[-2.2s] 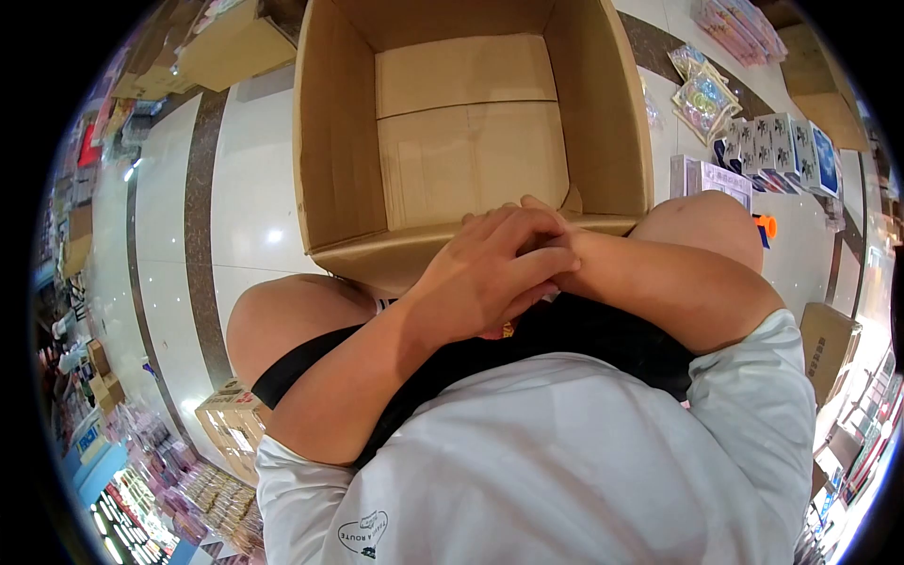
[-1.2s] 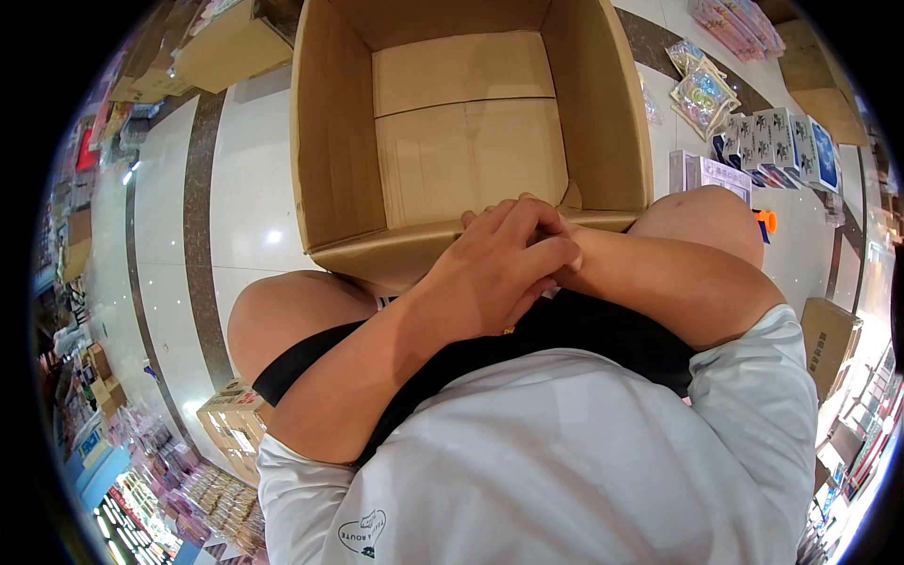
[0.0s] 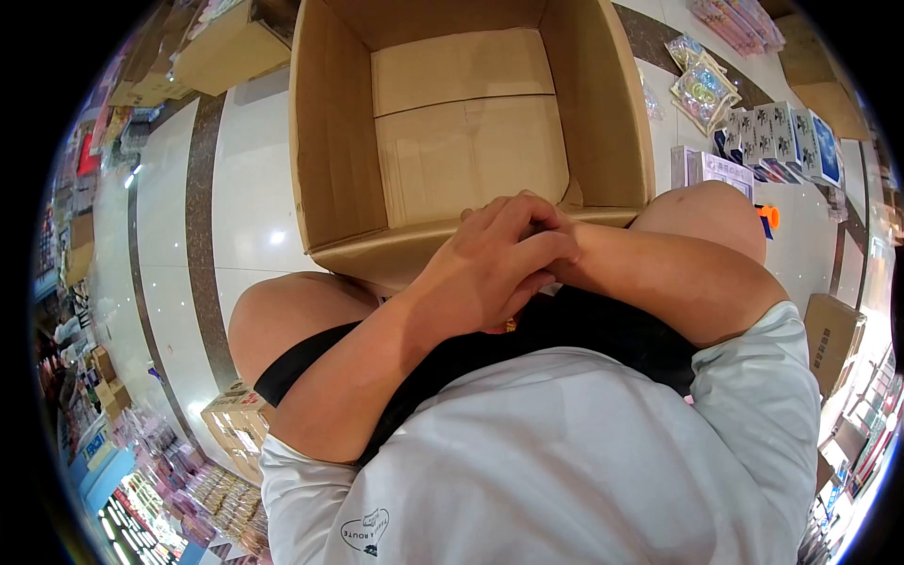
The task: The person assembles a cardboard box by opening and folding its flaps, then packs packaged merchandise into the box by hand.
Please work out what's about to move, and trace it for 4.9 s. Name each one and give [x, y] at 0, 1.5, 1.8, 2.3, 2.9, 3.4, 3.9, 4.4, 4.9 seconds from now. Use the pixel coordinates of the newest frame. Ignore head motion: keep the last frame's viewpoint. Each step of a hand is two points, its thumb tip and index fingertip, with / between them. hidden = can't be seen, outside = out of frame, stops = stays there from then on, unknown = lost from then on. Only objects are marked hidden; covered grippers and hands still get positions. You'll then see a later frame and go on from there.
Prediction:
left hand: [542, 277]/[568, 253] [538, 280]/[530, 264] [536, 280]/[534, 264] [532, 268]/[538, 256] [525, 256]/[531, 244] [537, 263]/[535, 247] [540, 254]/[534, 244] [538, 266]/[536, 254] [535, 268]/[537, 262]

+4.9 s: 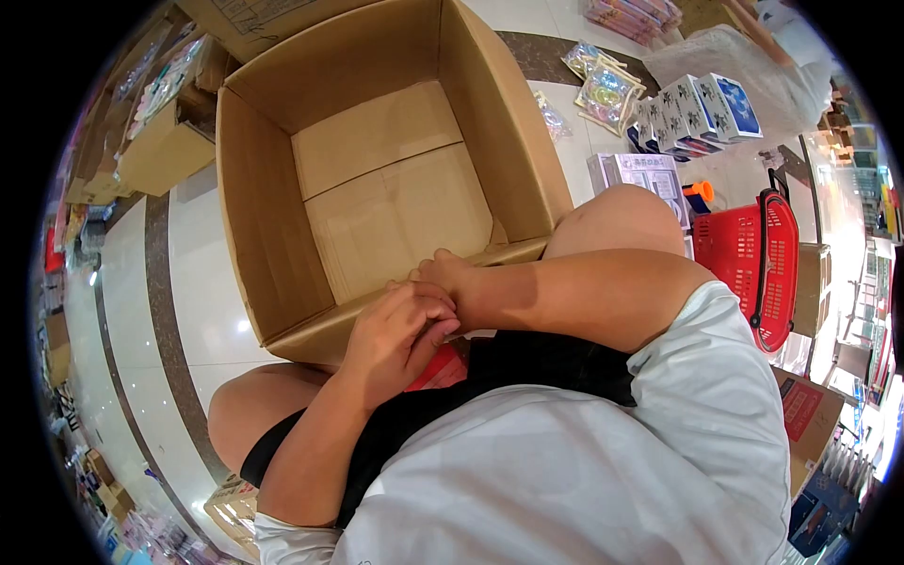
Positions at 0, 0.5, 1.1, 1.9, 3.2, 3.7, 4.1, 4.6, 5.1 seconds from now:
left hand: [446, 323]/[444, 318] [449, 321]/[447, 314] [451, 331]/[449, 321] [451, 337]/[449, 327] [448, 329]/[440, 320] [442, 321]/[422, 317] [442, 329]/[440, 318] [476, 346]/[502, 311] [515, 329]/[548, 294]
right hand: [435, 329]/[411, 296] [433, 338]/[421, 315] [438, 334]/[427, 312] [439, 327]/[431, 313] [433, 328]/[435, 315] [436, 327]/[434, 311] [430, 333]/[412, 297] [429, 322]/[419, 299] [401, 304]/[394, 291]

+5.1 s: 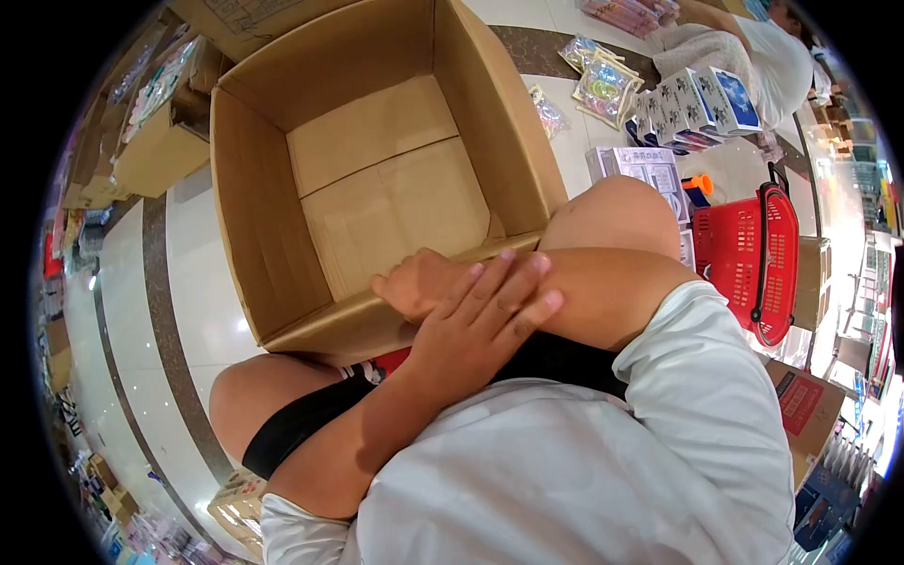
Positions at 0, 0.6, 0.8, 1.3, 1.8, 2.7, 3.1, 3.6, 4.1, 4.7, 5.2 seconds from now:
left hand: [515, 324]/[548, 288] [477, 321]/[465, 241] [468, 320]/[449, 236] [463, 326]/[432, 231] [461, 320]/[433, 230] [461, 317]/[428, 230] [462, 317]/[429, 230] [463, 317]/[430, 229] [462, 315]/[432, 229] [462, 317]/[444, 243] [462, 318]/[445, 245]
right hand: [400, 300]/[393, 288] [425, 322]/[414, 307] [428, 322]/[415, 306] [431, 325]/[412, 309] [437, 321]/[414, 306] [441, 319]/[410, 305] [443, 317]/[412, 303] [444, 316]/[413, 304] [446, 314]/[414, 305] [447, 315]/[416, 309] [451, 317]/[420, 315]

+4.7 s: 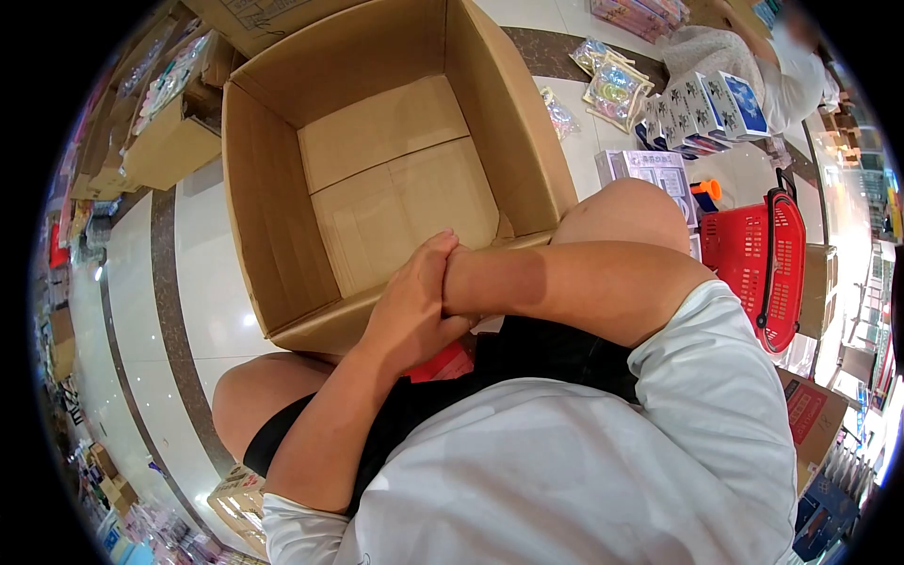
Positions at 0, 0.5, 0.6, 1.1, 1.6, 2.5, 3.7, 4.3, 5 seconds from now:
left hand: [470, 314]/[454, 240] [470, 316]/[455, 243] [470, 314]/[456, 243] [471, 314]/[460, 244] [469, 313]/[455, 243] [469, 316]/[466, 253] [467, 318]/[454, 259] [470, 320]/[450, 263] [473, 316]/[456, 258]

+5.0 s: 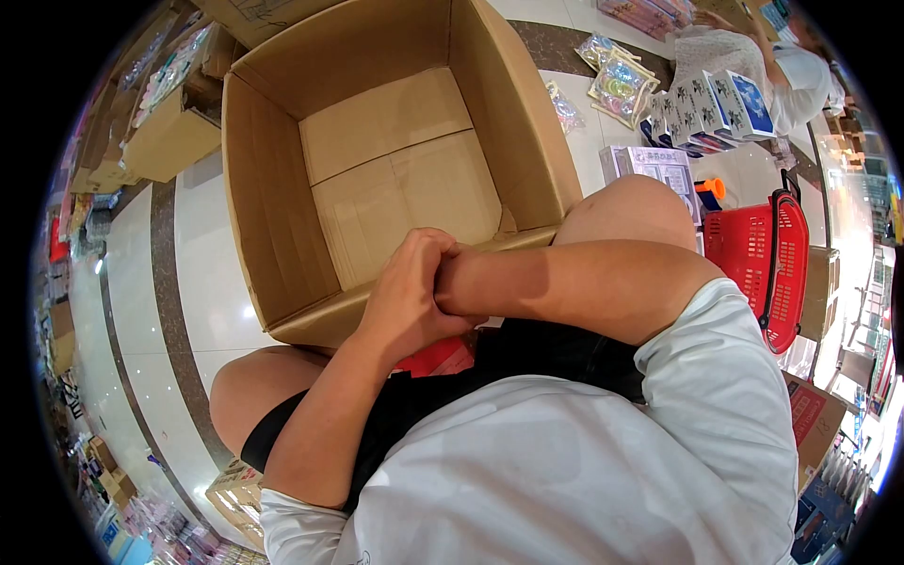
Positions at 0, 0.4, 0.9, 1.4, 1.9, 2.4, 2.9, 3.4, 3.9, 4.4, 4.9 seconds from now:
left hand: [474, 312]/[458, 252] [476, 312]/[460, 253] [472, 313]/[451, 256] [469, 313]/[443, 266] [469, 314]/[470, 238] [469, 311]/[465, 243] [469, 310]/[457, 244] [477, 305]/[449, 238] [433, 314]/[423, 268] stops
right hand: [464, 318]/[428, 313] [457, 321]/[429, 316] [454, 317]/[424, 311] [456, 317]/[423, 312] [451, 316]/[416, 317] [456, 313]/[423, 313] [460, 315]/[424, 315] [451, 308]/[432, 297] [428, 388]/[400, 422] [594, 474]/[563, 531] [600, 450]/[569, 507]

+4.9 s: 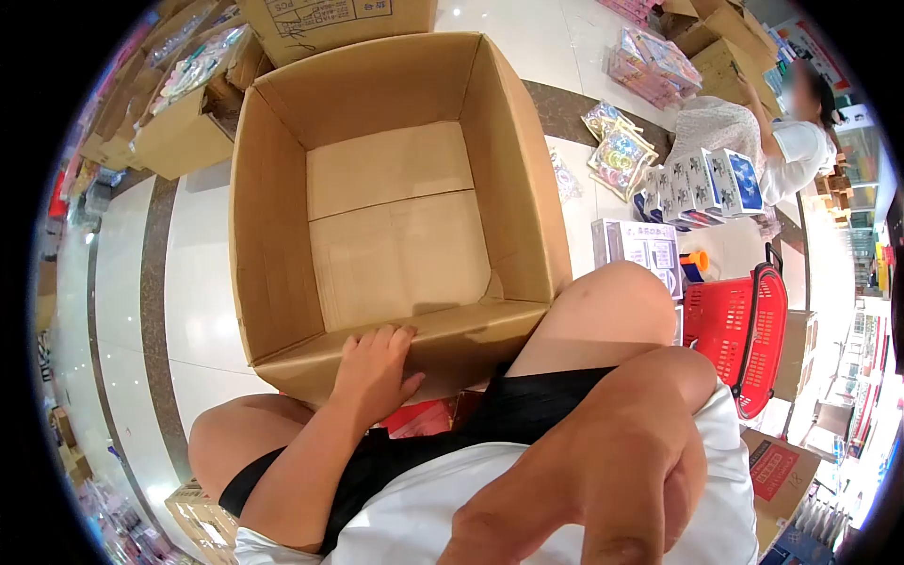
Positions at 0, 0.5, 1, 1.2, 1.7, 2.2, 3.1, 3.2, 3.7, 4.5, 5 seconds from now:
right hand: [586, 533]/outside [587, 516]/[566, 554] [606, 516]/[583, 553] [595, 507]/[572, 544] [605, 505]/[586, 540] [616, 499]/[599, 533] [621, 494]/[606, 523] [622, 491]/[606, 520] [624, 484]/[609, 513] stops

